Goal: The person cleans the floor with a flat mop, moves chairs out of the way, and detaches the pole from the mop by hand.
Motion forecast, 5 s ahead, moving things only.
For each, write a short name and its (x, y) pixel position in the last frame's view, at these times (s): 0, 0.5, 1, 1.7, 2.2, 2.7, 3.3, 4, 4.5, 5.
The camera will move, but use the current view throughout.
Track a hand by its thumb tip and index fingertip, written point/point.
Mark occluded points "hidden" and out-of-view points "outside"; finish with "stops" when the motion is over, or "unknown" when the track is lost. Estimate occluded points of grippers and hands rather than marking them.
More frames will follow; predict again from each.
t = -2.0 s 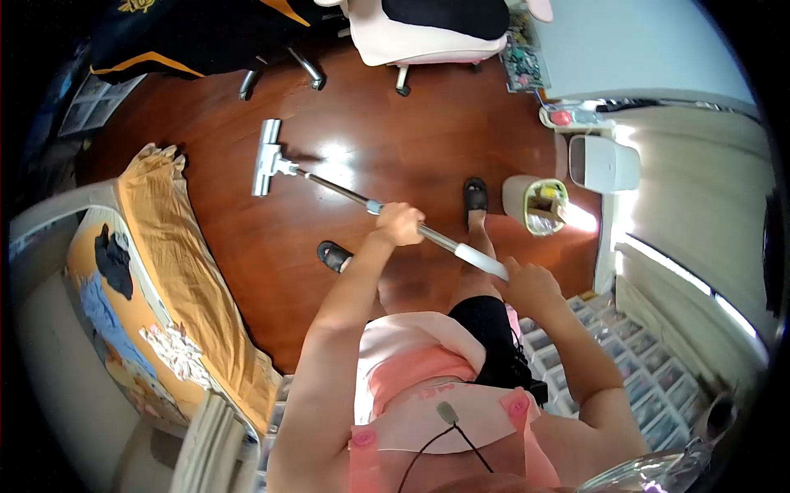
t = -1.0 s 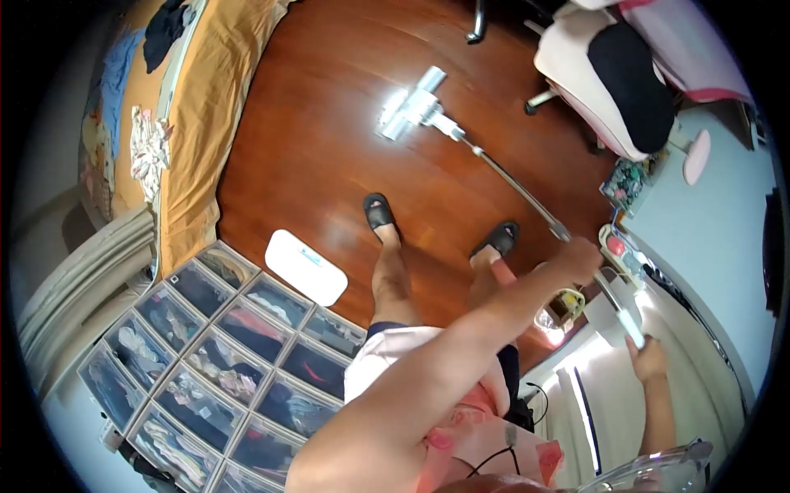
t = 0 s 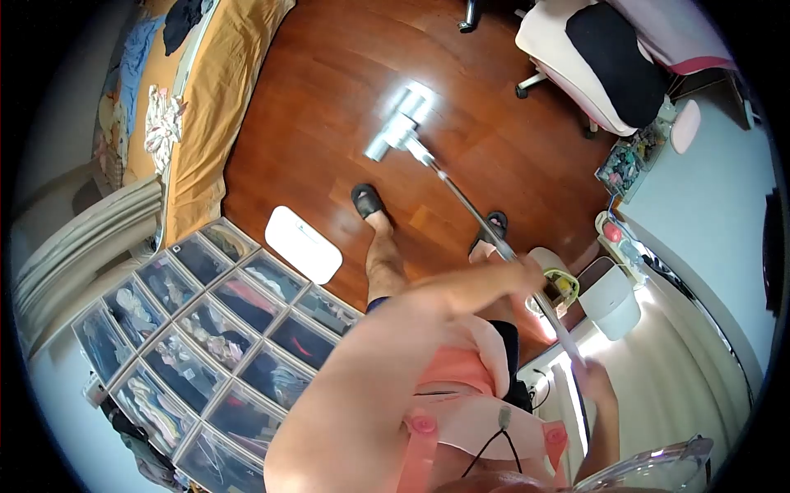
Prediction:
flat mop with metal pole: (475, 213) (473, 216) (257, 167) (439, 277) (404, 266) (244, 251) (320, 256) (290, 254) (315, 268) (351, 306)
left hand: (522, 293)/(522, 288) (537, 295)/(539, 291) (290, 178)/(292, 173) (496, 334)/(497, 329) (456, 325)/(458, 318) (275, 258)/(276, 247) (373, 288)/(373, 281) (332, 262)/(328, 261) (368, 277)/(362, 275) (408, 325)/(402, 322)
right hand: (573, 358)/(577, 360) (584, 351)/(605, 367) (299, 227)/(327, 230) (537, 408)/(551, 413) (495, 378)/(516, 377) (282, 310)/(297, 324) (402, 354)/(432, 357) (355, 319)/(377, 329) (392, 348)/(413, 357) (441, 401)/(461, 413)

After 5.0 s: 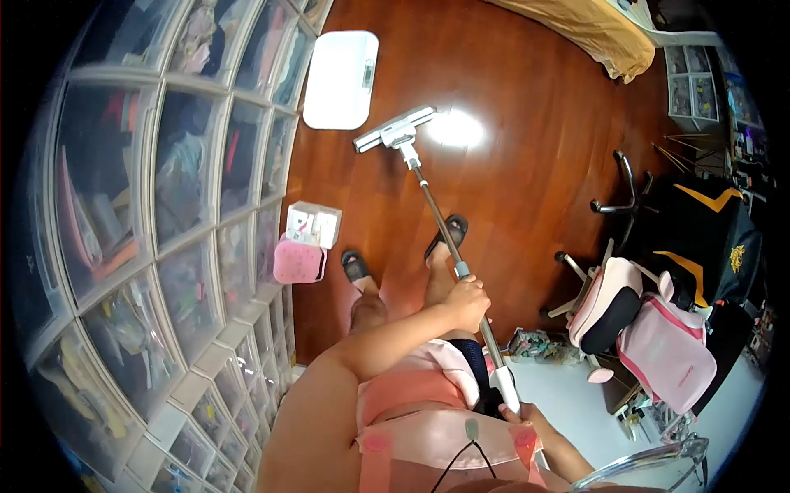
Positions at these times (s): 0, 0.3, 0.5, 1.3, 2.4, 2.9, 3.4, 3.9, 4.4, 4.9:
flat mop with metal pole: (448, 240) (435, 293) (454, 303) (418, 207) (472, 226) (422, 206) (507, 258) (512, 284) (537, 144) (587, 258)
left hand: (488, 318)/(476, 307) (466, 371)/(465, 360) (488, 359)/(487, 353) (459, 224)/(454, 229) (527, 267)/(526, 265) (451, 230)/(453, 228) (538, 308)/(540, 306) (521, 349)/(520, 346) (516, 175)/(514, 172) (595, 319)/(592, 314)
right hand: (502, 406)/(509, 422) (490, 455)/(502, 460) (526, 442)/(544, 446) (546, 269)/(545, 266) (594, 317)/(612, 318) (518, 277)/(536, 280) (591, 361)/(603, 362) (542, 413)/(547, 423) (555, 256)/(545, 262) (625, 382)/(628, 396)

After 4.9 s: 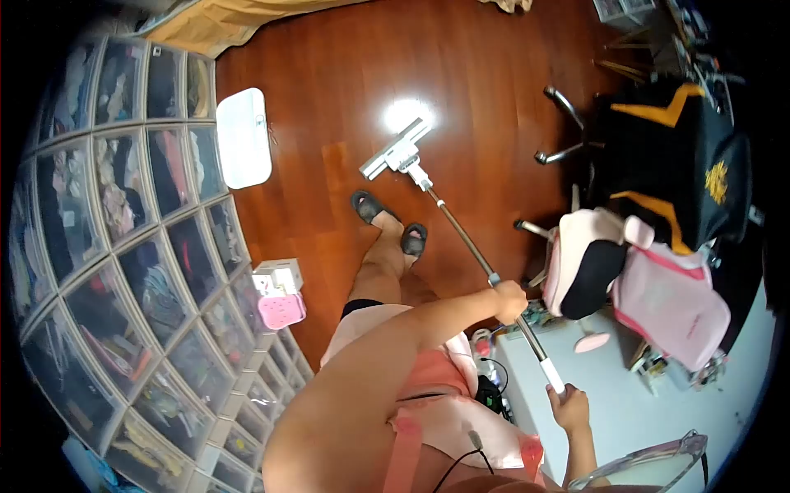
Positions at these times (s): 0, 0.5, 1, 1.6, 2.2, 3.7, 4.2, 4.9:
flat mop with metal pole: (479, 256) (478, 160) (362, 57) (296, 232) (335, 395) (307, 353) (304, 372) (296, 295)
left hand: (508, 318)/(507, 312) (560, 201)/(558, 195) outside (283, 188)/(283, 188) (335, 373)/(335, 370) (309, 332)/(311, 329) (310, 349)/(308, 351) (256, 294)/(257, 285)
right hand: (550, 388)/(563, 400) (647, 242)/(670, 239) outside (254, 117)/(245, 108) (309, 366)/(306, 361) (292, 336)/(285, 318) (296, 342)/(294, 328) (211, 199)/(201, 182)

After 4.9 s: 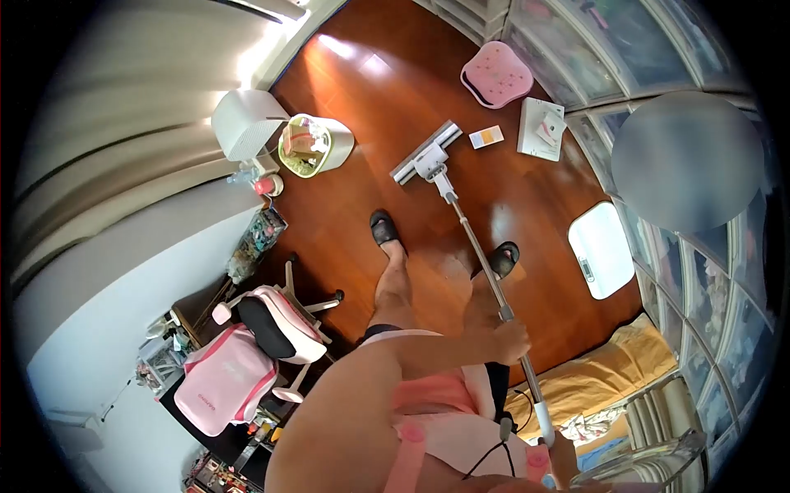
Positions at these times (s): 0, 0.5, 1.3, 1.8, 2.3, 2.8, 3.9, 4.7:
flat mop with metal pole: (489, 274) (385, 185) (521, 340) (490, 306) (345, 332) (389, 374) outside (334, 483)
left hand: (519, 355)/(519, 358) (407, 228)/(406, 226) (540, 392)/(539, 388) (540, 355)/(536, 351) (378, 350)/(377, 348) (432, 383)/(432, 376) outside outside
right hand: (539, 440)/(549, 441) (426, 322)/(442, 333) (563, 465)/(571, 462) (604, 420)/(613, 411) (417, 412)/(422, 404) (475, 452)/(488, 444) outside (317, 480)/(321, 482)

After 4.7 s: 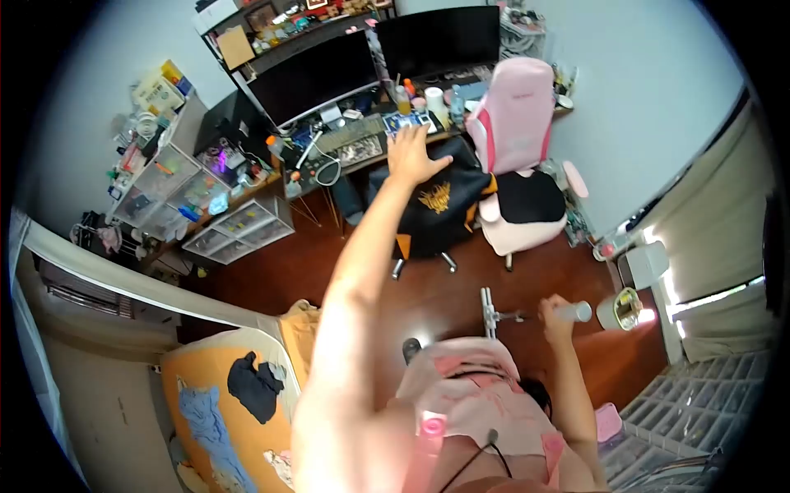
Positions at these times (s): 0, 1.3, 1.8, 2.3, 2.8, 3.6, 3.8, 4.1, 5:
flat mop with metal pole: (525, 317) (452, 272) (458, 207) (473, 178) (456, 199) (422, 256) (436, 252) (440, 256) (500, 303)
black and orange gaming chair: (430, 203) (345, 258) (321, 293) stops
pink gaming chair: (518, 160) (518, 160) (518, 160) (510, 153) (526, 180) (556, 261) (567, 286) (575, 312) (600, 365)
left hand: (449, 155)/(424, 124) (314, 261)/(295, 254) (460, 213)/(439, 177) (463, 180)/(458, 198) (439, 199)/(436, 214) (414, 220)/(412, 235) (416, 205)/(418, 218) (397, 204)/(404, 218) (523, 351)/(525, 345)
right hand: (541, 300)/(547, 311) (441, 250)/(447, 256) (414, 227)/(414, 221) (513, 74)/(505, 59) (527, 98)/(516, 88) (593, 235)/(586, 228) (617, 293)/(611, 287) (633, 333)/(627, 328) (533, 329)/(536, 324)

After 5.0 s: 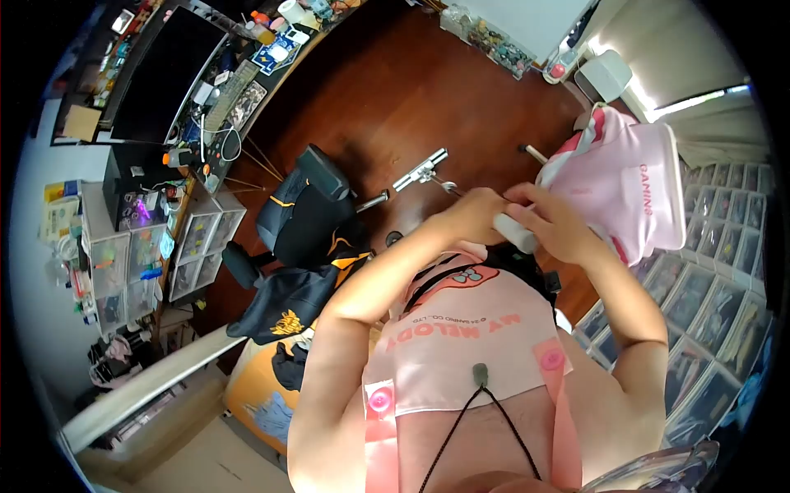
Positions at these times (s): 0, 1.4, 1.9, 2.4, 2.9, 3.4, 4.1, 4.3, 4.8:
flat mop with metal pole: (457, 192) (437, 147) (518, 222) (468, 131) (398, 19) (500, 50) (482, 44) (450, 14) (456, 18)
left hand: (512, 236)/(511, 227) (448, 176)/(444, 173) (545, 288)/(543, 285) (507, 176)/(505, 174) (402, 35)/(402, 37) (544, 82)/(545, 83) (527, 63)/(525, 65) (477, 34)/(476, 36) (468, 40)/(465, 41)
right hand: (511, 213)/(513, 201) (477, 210)/(482, 209) (576, 328)/(582, 333) (541, 196)/(550, 199) (426, 34)/(433, 40) (585, 79)/(591, 83) (561, 59)/(574, 67) (499, 29)/(512, 40) (496, 42)/(502, 51)

